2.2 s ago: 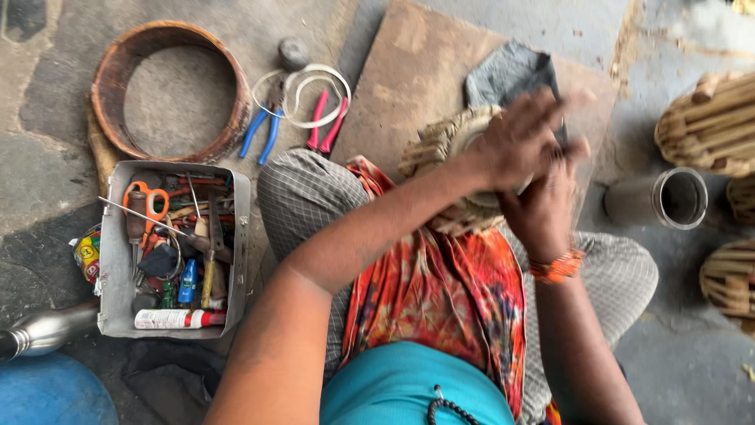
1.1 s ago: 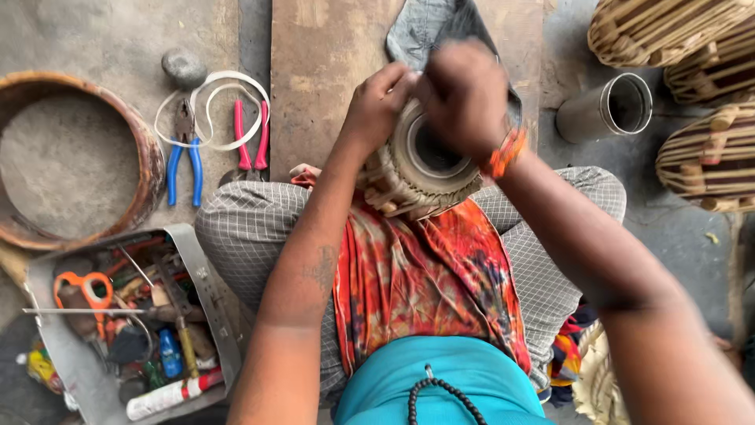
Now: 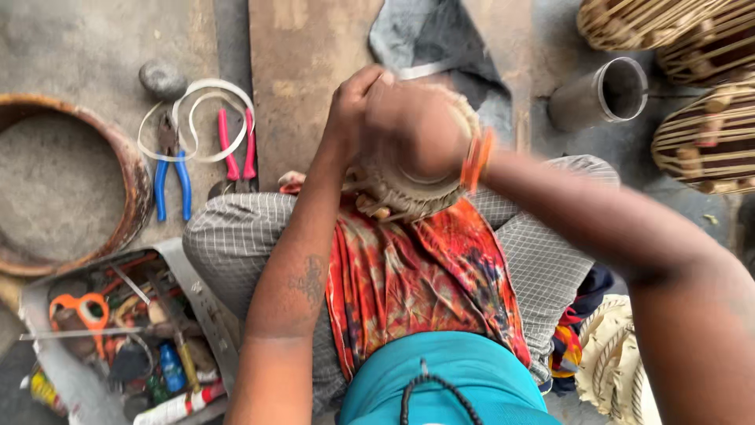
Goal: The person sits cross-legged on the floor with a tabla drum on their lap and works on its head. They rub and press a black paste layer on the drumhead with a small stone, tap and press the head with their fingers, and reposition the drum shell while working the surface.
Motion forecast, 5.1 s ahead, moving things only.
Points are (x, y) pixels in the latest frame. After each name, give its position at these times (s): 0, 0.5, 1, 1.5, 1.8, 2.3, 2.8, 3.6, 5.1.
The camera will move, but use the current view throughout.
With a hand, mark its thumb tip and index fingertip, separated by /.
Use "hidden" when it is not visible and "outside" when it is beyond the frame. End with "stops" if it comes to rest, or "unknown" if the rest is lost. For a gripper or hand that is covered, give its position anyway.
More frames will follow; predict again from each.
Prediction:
left hand: (389, 77)/(396, 83) (392, 74)/(398, 78) (390, 72)/(400, 68) (389, 75)/(398, 86) (388, 78)/(395, 86) (388, 76)/(398, 87) (382, 77)/(391, 86) stops
right hand: (363, 139)/(374, 125) (398, 107)/(413, 103) (381, 97)/(400, 93) (380, 188)/(384, 182) (369, 162)/(381, 148) (396, 162)/(414, 150) (360, 125)/(387, 111) (406, 115)/(416, 102) (385, 125)/(405, 116)

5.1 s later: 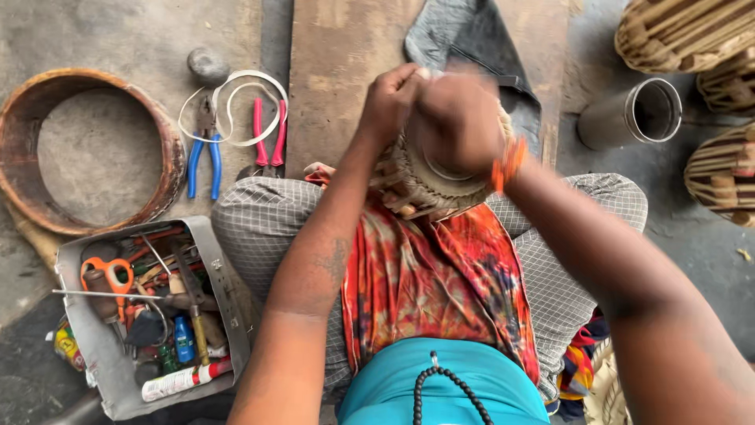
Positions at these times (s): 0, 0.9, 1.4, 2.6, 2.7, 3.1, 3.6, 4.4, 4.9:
small tabla drum with black centre: (439, 156) (443, 150) (438, 151) (437, 159) (451, 144) (457, 144) (448, 150) (437, 156) (452, 145)
thin flat metal blade: hidden (479, 77) (480, 78) (505, 85) (468, 78) (472, 82) (479, 82) (491, 83) (478, 86)
right hand: (413, 119)/(434, 112) (405, 165)/(403, 146) (401, 136)/(423, 133) (404, 118)/(413, 108) (412, 109)/(421, 102) (427, 101)/(438, 100) (413, 94)/(433, 100) (403, 138)/(404, 113) (422, 145)/(435, 139)

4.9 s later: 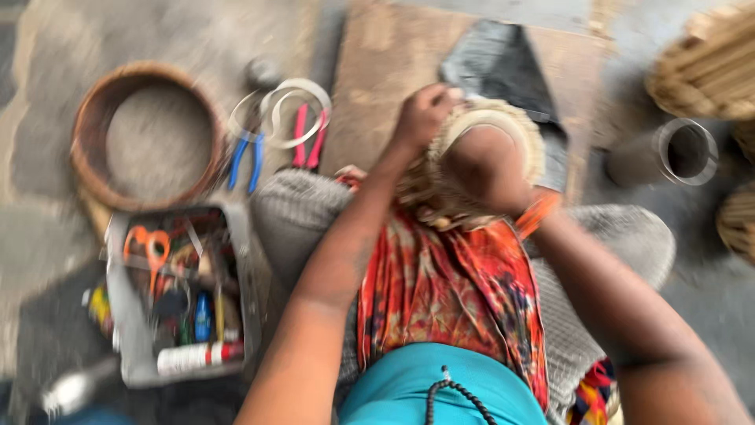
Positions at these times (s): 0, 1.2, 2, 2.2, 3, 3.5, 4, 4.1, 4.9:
smooth black polishing stone: hidden (546, 112) (554, 189) (561, 195) (431, 284) (415, 212) (409, 228) (401, 219) (371, 112)
thin flat metal blade: (507, 106) (551, 63) (540, 121) stops
left hand: (454, 95)/(452, 100) (434, 95)/(439, 95) (474, 236)/(503, 188) (480, 230)/(487, 176) (444, 271)/(444, 264) (438, 216)/(409, 174) (434, 233)/(421, 196) (428, 225)/(415, 189) (372, 86)/(367, 88)
right hand: (449, 155)/(461, 151) (559, 61)/(550, 74) (596, 155)/(578, 168) (599, 164)/(581, 173) (480, 222)/(509, 164) (454, 216)/(473, 165) (472, 213)/(508, 150) (474, 214)/(508, 152) (492, 211)/(510, 147)

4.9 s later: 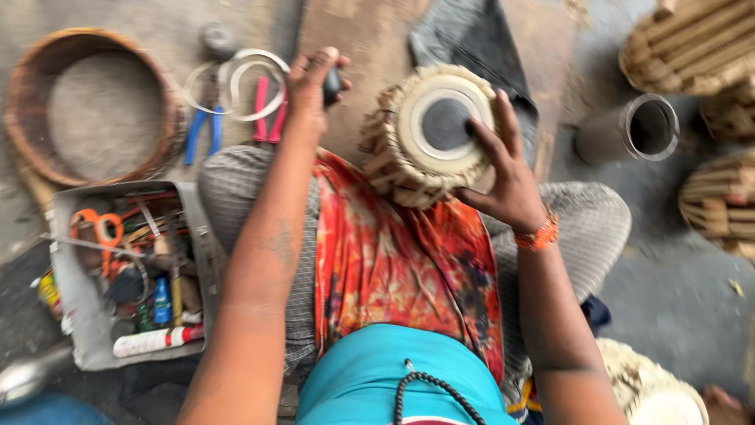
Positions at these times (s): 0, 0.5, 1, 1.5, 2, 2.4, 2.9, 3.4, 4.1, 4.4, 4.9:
smooth black polishing stone: (332, 83) (335, 96) (344, 105) (354, 126) (339, 132) (350, 135) (335, 136) (345, 126) (344, 125) (348, 127) (348, 144)
left hand: (331, 54)/(327, 57) (340, 62)/(337, 67) (356, 73)/(353, 75) (374, 98)/(377, 104) (367, 110)/(368, 97) (381, 117)/(388, 92) (364, 139)/(367, 125) (380, 121)/(382, 86) (376, 128)/(368, 113) (380, 130)/(369, 117) (382, 150)/(370, 143)
right hand: (453, 187)/(469, 118) (453, 185)/(490, 119) (473, 184)/(482, 125) (436, 181)/(440, 148) (454, 168)/(481, 111) (462, 175)/(480, 120) (474, 120)/(492, 75) (424, 171)/(431, 124) (476, 151)/(500, 100) (483, 172)/(494, 113) (446, 160)/(462, 106)

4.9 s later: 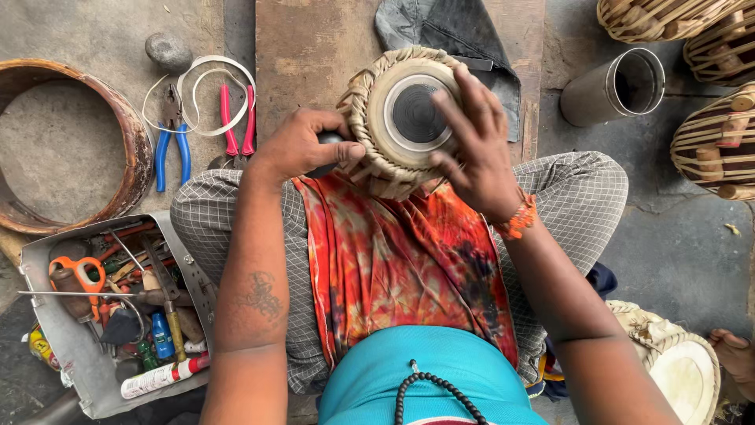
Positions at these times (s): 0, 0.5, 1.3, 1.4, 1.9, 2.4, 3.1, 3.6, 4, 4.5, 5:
small tabla drum with black centre: (410, 118) (410, 119) (414, 109) (412, 111) (413, 110) (411, 118) (416, 111) (416, 106) (416, 103) (411, 105) (417, 119)
smooth black polishing stone: (326, 151) (302, 120) (309, 113) (309, 110) (308, 107) (351, 166) hidden hidden (363, 136) (361, 140) (356, 156)
left hand: (362, 153)/(348, 146) (330, 97)/(315, 104) (332, 82)/(319, 94) (332, 79)/(320, 88) (324, 74)/(316, 86) (389, 188)/(354, 87) (408, 160)/(363, 65) (409, 155)/(360, 60) (409, 154)/(361, 61) (405, 157)/(360, 65) (400, 173)/(358, 84)
right hand: (432, 158)/(441, 96) (463, 166)/(463, 100) (430, 197)/(430, 133) (413, 189)/(406, 143) (427, 191)/(433, 126) (420, 184)/(415, 134) (433, 152)/(428, 105) (436, 159)/(436, 96) (430, 148)/(424, 96) (439, 150)/(452, 75) (455, 154)/(461, 92)

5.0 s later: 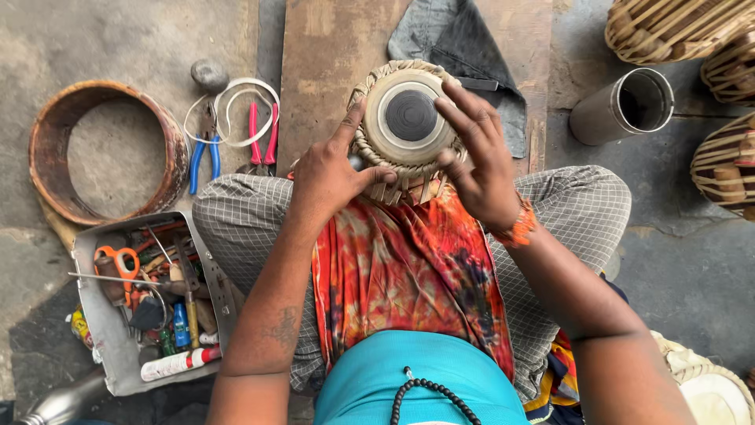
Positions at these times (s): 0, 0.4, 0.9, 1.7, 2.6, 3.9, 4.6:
smooth black polishing stone: (355, 162) (333, 148) (315, 95) (318, 95) (320, 94) (319, 93) (312, 107)
left hand: (395, 178)/(359, 98) (372, 151)/(345, 96) (325, 64)/(321, 69) (331, 65)/(325, 69) (335, 64)/(327, 66) (334, 65)/(326, 69) (307, 68)/(309, 71)
right hand: (434, 156)/(439, 101) (425, 181)/(439, 114) (428, 179)/(434, 109) (449, 178)/(451, 110) (443, 160)/(435, 102) (417, 171)/(411, 120) (426, 201)/(446, 122)

